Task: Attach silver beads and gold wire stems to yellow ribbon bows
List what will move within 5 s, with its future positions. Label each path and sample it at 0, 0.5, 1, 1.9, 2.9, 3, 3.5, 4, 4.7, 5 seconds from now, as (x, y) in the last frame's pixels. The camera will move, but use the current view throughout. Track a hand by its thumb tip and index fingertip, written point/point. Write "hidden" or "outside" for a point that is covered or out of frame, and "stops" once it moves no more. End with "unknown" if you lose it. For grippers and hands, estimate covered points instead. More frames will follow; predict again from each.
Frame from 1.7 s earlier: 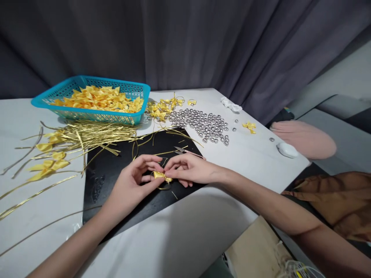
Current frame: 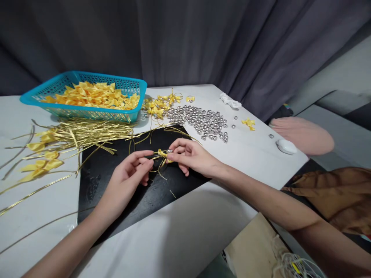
yellow ribbon bow with silver bead and gold wire loop: (163, 155) (166, 155) (163, 161) (162, 162) (172, 156) (171, 157) (171, 164) (163, 167) (145, 168) (152, 168)
left hand: (158, 160)/(155, 156) (157, 163)/(152, 166) (151, 166)/(149, 163) (159, 174)/(159, 172) (152, 178)/(170, 176) (151, 173)/(164, 172) (168, 171)/(164, 166) (161, 173)/(160, 172) (162, 175)/(158, 162) (163, 180)/(158, 156)
right hand: (163, 157)/(170, 152) (168, 153)/(173, 150) (166, 161)/(171, 157) (165, 161)/(169, 158) (170, 150)/(175, 147) (170, 152)/(174, 149) (167, 155)/(172, 154) (162, 165)/(167, 157) (170, 176)/(154, 181) (167, 180)/(159, 181)

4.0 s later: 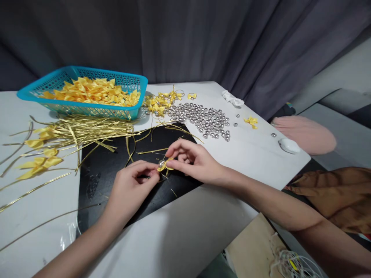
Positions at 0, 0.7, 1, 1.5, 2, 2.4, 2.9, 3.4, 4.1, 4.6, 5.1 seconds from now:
yellow ribbon bow with silver bead and gold wire loop: (164, 165) (145, 166) (153, 167) (172, 181) (169, 173) (165, 178) (155, 169) (159, 185) (159, 96) hidden hidden
left hand: (162, 172)/(161, 171) (163, 173)/(158, 160) (164, 178)/(158, 155) (168, 170)/(164, 169) (158, 165)/(159, 172) (157, 168)/(156, 176) (153, 164)/(151, 153) (157, 171)/(158, 162) (156, 164)/(153, 156) (160, 164)/(156, 161) (133, 155)/(128, 151)
right hand: (163, 164)/(168, 155) (171, 175)/(154, 179) (168, 179)/(159, 180) (162, 163)/(168, 164) (168, 160)/(169, 162) (171, 161)/(168, 159) (172, 159)/(169, 154) (162, 173)/(161, 174) (153, 90)/(152, 90) (178, 96)/(177, 93) (163, 164)/(167, 152)

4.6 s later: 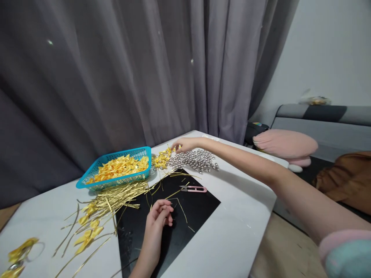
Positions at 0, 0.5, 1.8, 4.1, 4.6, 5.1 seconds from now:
long straight gold wire: (173, 194) (173, 194) (173, 177) hidden hidden hidden
left hand: (174, 206)/(171, 205) (155, 205)/(150, 203) (186, 219)/(188, 213) (221, 275)/(207, 272) outside/(201, 271) outside/(199, 272)
right hand: (173, 154)/(172, 152) (177, 208)/(177, 197) (179, 181)/(175, 179) unknown

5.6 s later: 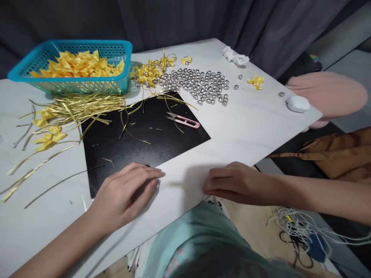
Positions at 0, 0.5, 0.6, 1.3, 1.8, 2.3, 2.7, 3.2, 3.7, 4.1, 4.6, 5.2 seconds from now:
short gold wire piece: (179, 186) (179, 186) (179, 186) (144, 164) (144, 151) (151, 146) (152, 146) (152, 143) (153, 144) (155, 146) (158, 144) (153, 142)
left hand: (152, 184)/(162, 177) (153, 191)/(166, 186) (154, 193)/(168, 188) (145, 162)/(145, 169) (131, 161)/(134, 166) (129, 159)/(131, 167) (146, 148)/(146, 149) (149, 142)/(151, 148) (148, 142)/(151, 145) (151, 143)/(151, 148) (153, 142)/(154, 144) (151, 142)/(151, 147)
right hand: (210, 191)/(206, 192) (220, 199)/(211, 203) (219, 199)/(211, 202) (160, 150)/(161, 154) (159, 137)/(162, 139) (163, 133)/(166, 136) (160, 143)/(163, 146) (162, 138)/(165, 140) (162, 141)/(164, 144) (162, 143)/(164, 146) (163, 141)/(165, 144) (164, 135)/(166, 139)

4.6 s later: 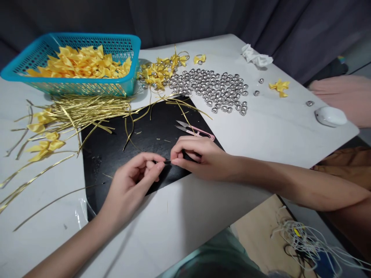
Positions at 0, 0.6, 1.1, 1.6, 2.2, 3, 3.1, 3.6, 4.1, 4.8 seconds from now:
left hand: (162, 162)/(162, 162) (158, 161)/(158, 166) (161, 164)/(159, 167) (161, 165)/(158, 164) (157, 162)/(160, 165) (147, 149)/(149, 159) (146, 149)/(147, 158) (159, 160)/(158, 164) (164, 161)/(161, 152) (163, 162)/(162, 164)
right hand: (173, 160)/(175, 163) (175, 153)/(177, 157) (173, 161)/(175, 164) (173, 161)/(176, 164) (176, 161)/(176, 167) (176, 164)/(172, 168) (177, 163)/(174, 167) (177, 161)/(174, 166) (178, 155)/(178, 160) (179, 149)/(179, 154)

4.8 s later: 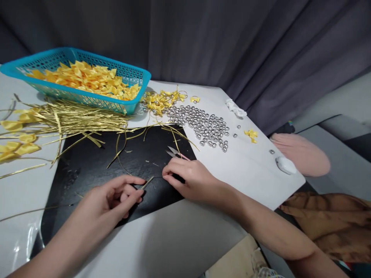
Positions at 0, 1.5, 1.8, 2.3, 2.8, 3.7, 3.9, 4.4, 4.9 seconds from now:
pink thread snips: (178, 154) (189, 144) (185, 147) (213, 121) (166, 184) (162, 186) stops
left hand: (148, 188)/(145, 188) (140, 189)/(140, 197) (140, 189)/(139, 197) (139, 188)/(138, 195) stops
right hand: (166, 174)/(165, 180) (192, 146)/(194, 149) (184, 144)/(188, 153) (207, 130)/(204, 136) (162, 192)/(174, 188) (157, 193)/(169, 188) stops

